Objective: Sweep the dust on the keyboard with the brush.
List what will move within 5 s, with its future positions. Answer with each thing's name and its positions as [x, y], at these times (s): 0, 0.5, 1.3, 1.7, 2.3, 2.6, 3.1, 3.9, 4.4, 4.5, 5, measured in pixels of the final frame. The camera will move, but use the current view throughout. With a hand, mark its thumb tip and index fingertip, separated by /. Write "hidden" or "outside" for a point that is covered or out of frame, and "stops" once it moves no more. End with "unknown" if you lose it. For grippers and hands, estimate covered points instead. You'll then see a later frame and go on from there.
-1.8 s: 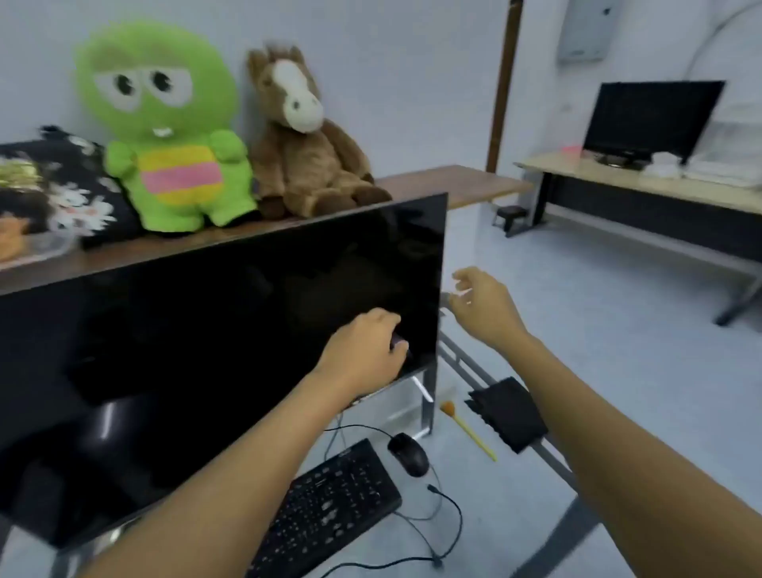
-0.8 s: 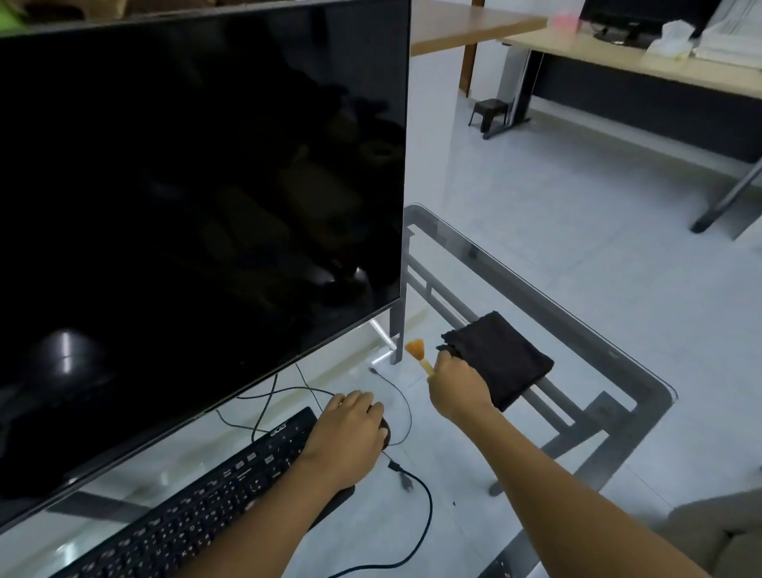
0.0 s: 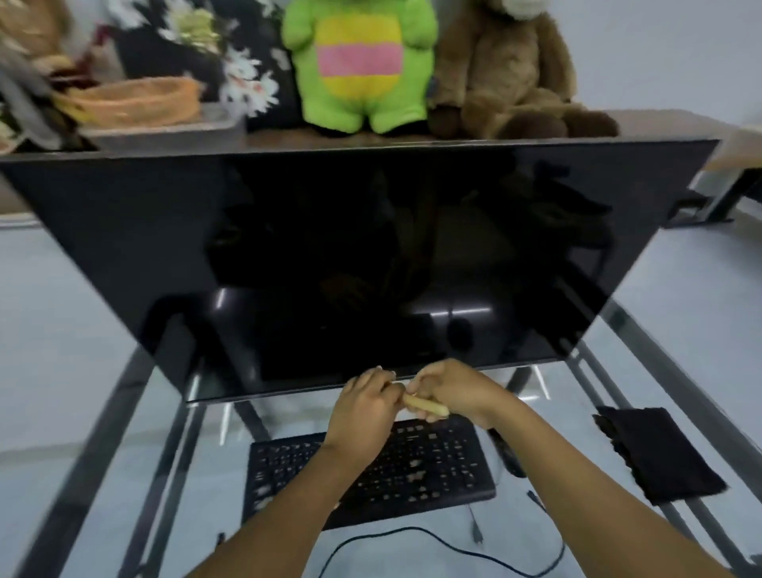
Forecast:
small yellow-handled brush: [417, 403] [287, 439] [272, 425] [294, 439] [313, 465] [309, 467] [302, 474] [286, 433] [295, 437] [310, 414] [352, 408]
left hand: [398, 415]/[398, 404] [285, 461]/[274, 438] [274, 525]/[239, 460] [272, 525]/[238, 463] [273, 529]/[243, 468] [275, 526]/[242, 465] [269, 536]/[237, 467] [286, 523]/[246, 453] [288, 521]/[254, 446] [294, 515]/[263, 441] [331, 524]/[307, 454]
right hand: [415, 385]/[409, 398] [283, 440]/[276, 436] [271, 425]/[264, 426] [295, 430]/[288, 434] [314, 457]/[308, 461] [310, 458]/[303, 460] [300, 462]/[297, 464] [288, 428]/[284, 429] [297, 426]/[294, 429] [311, 412]/[307, 411] [352, 411]/[345, 412]

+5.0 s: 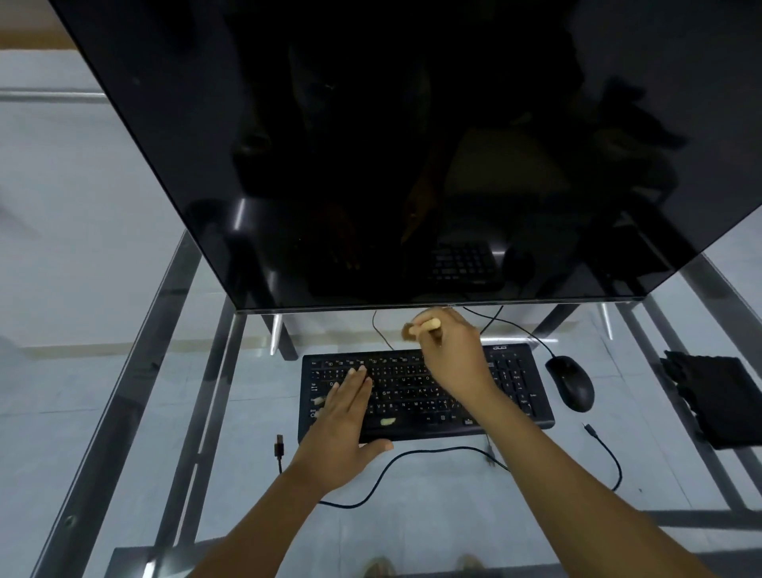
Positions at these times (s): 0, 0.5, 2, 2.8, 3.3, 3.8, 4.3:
small yellow-handled brush: [420, 328] [435, 341] [454, 395] [443, 363] [492, 355] [522, 356] [536, 371]
left hand: [396, 436]/[369, 369] [393, 441]/[369, 376] [427, 428]/[397, 364] [438, 422]/[413, 361] [470, 425]/[444, 363] [490, 427]/[460, 356] [484, 431]/[461, 361]
right hand: [422, 330]/[415, 331] [443, 334]/[437, 335] [460, 374]/[459, 377] [456, 348]/[451, 349] [507, 347]/[503, 348] [538, 345]/[535, 346] [546, 357]/[546, 358]

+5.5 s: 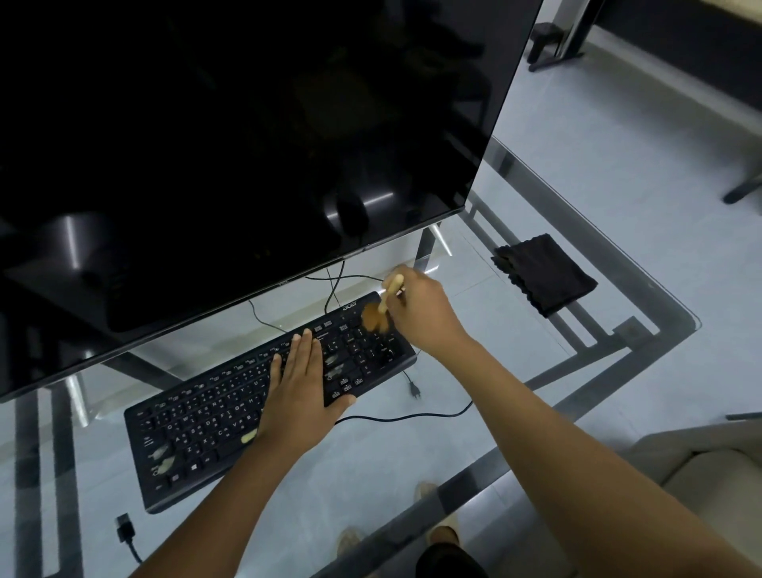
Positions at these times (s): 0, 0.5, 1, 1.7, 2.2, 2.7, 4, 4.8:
small yellow-handled brush: [386, 301] [364, 310] [367, 326] [396, 294] [326, 293] [274, 344] [140, 479] [128, 390]
left hand: [355, 388]/[312, 333] [354, 388]/[314, 334] [355, 388]/[314, 334] [345, 390]/[308, 342] [314, 412]/[269, 373] [267, 442]/[216, 409] [200, 489]/[101, 462] [191, 480]/[114, 452]
right hand: [388, 287]/[386, 290] [367, 286]/[366, 294] [373, 304]/[369, 307] [400, 288]/[395, 289] [327, 295]/[314, 298] [276, 333]/[271, 339] [124, 463]/[131, 470] [126, 377]/[120, 387]

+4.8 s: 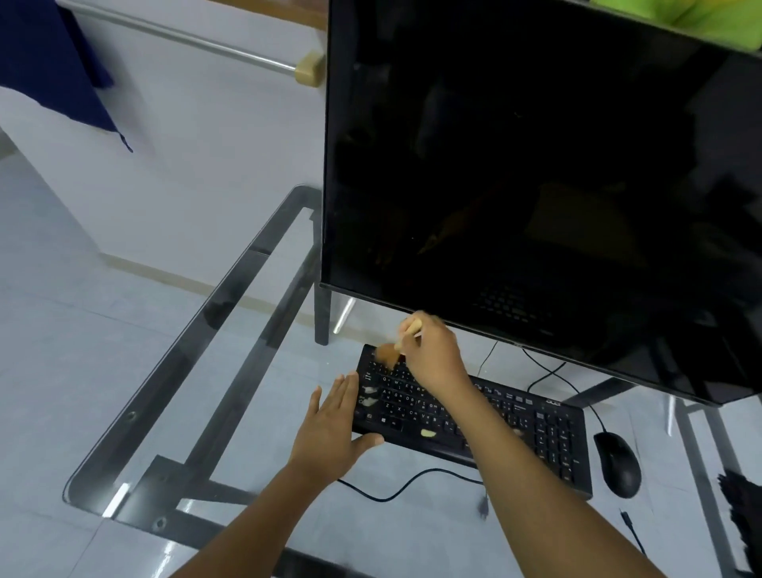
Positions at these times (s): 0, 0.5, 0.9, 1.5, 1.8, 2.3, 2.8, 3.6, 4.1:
small yellow-handled brush: [402, 341] [420, 334] [427, 362] [464, 380] [487, 378] [495, 427] [517, 415] [557, 413] [587, 432]
left hand: [384, 430]/[354, 368] [383, 433]/[355, 369] [404, 435]/[372, 361] [442, 450]/[422, 374] [441, 456]/[421, 383] [443, 456]/[421, 390] [462, 454]/[443, 390] [489, 456]/[474, 396] [514, 464]/[499, 400]
right hand: [408, 333]/[400, 335] [423, 328]/[415, 329] [442, 351]/[435, 353] [473, 366]/[470, 368] [496, 370]/[491, 372] [504, 409]/[503, 408] [532, 403]/[531, 401] [582, 401]/[578, 402] [604, 424]/[599, 422]

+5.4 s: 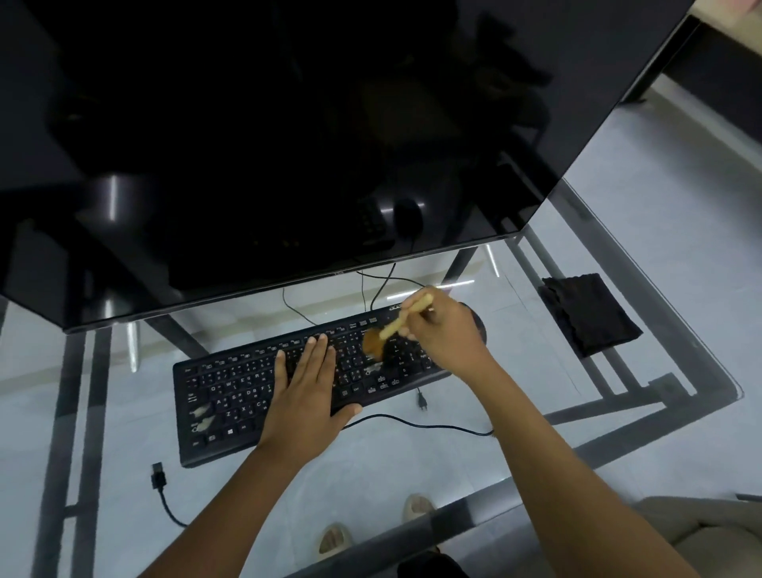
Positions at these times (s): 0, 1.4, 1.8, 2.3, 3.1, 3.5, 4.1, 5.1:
small yellow-handled brush: [396, 324] [238, 354] [221, 376] [193, 363] [297, 369] [331, 328] [339, 326] [511, 296]
left hand: [362, 401]/[330, 348] [249, 451]/[169, 399] [241, 454]/[161, 400] [245, 444]/[163, 402] [294, 418]/[243, 372] [299, 420]/[250, 372] [305, 409]/[255, 369] [420, 370]/[377, 314]
right hand: [416, 309]/[410, 310] [232, 347]/[229, 349] [225, 353]/[220, 360] [196, 346]/[192, 350] [303, 346]/[296, 350] [333, 322]/[327, 322] [341, 322]/[334, 322] [525, 308]/[530, 309]

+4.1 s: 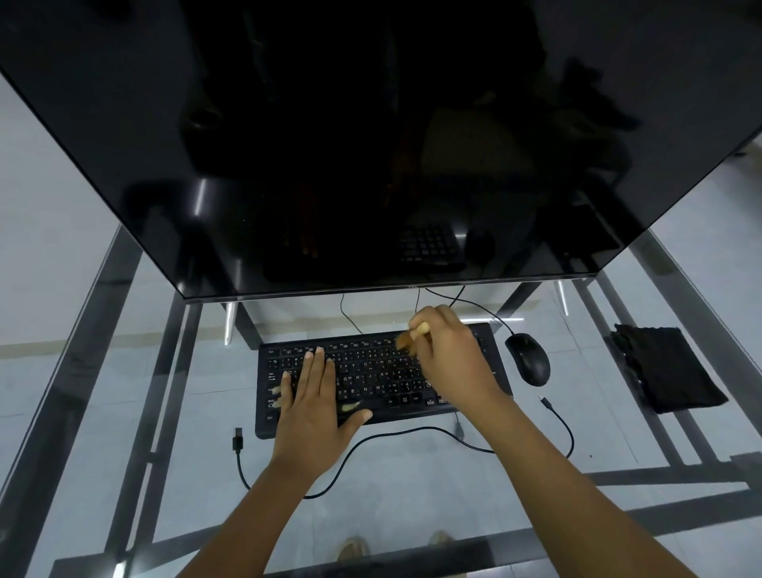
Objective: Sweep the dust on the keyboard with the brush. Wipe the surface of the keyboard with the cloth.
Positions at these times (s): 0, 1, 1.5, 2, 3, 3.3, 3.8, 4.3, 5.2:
small yellow-handled brush: [413, 335] [585, 335] [594, 361] [602, 370] stops
black cloth: [667, 367] [667, 367] [667, 367] [645, 365] [459, 351] [342, 384] [314, 388] [313, 371] [331, 371]
left hand: [370, 406]/[329, 361] [484, 390]/[447, 330] [612, 389]/[575, 341] [648, 346]/[614, 312] [446, 336]/[435, 328] [312, 375]/[303, 361] [290, 430]/[256, 345] [286, 427]/[262, 345] [286, 433]/[256, 343]
right hand: [417, 331]/[411, 329] [601, 348]/[606, 350] [606, 372]/[608, 372] [702, 351]/[711, 341] [493, 333]/[504, 325] [364, 366]/[376, 349] [285, 398]/[297, 358] [293, 410]/[279, 393] [272, 407]/[258, 391]

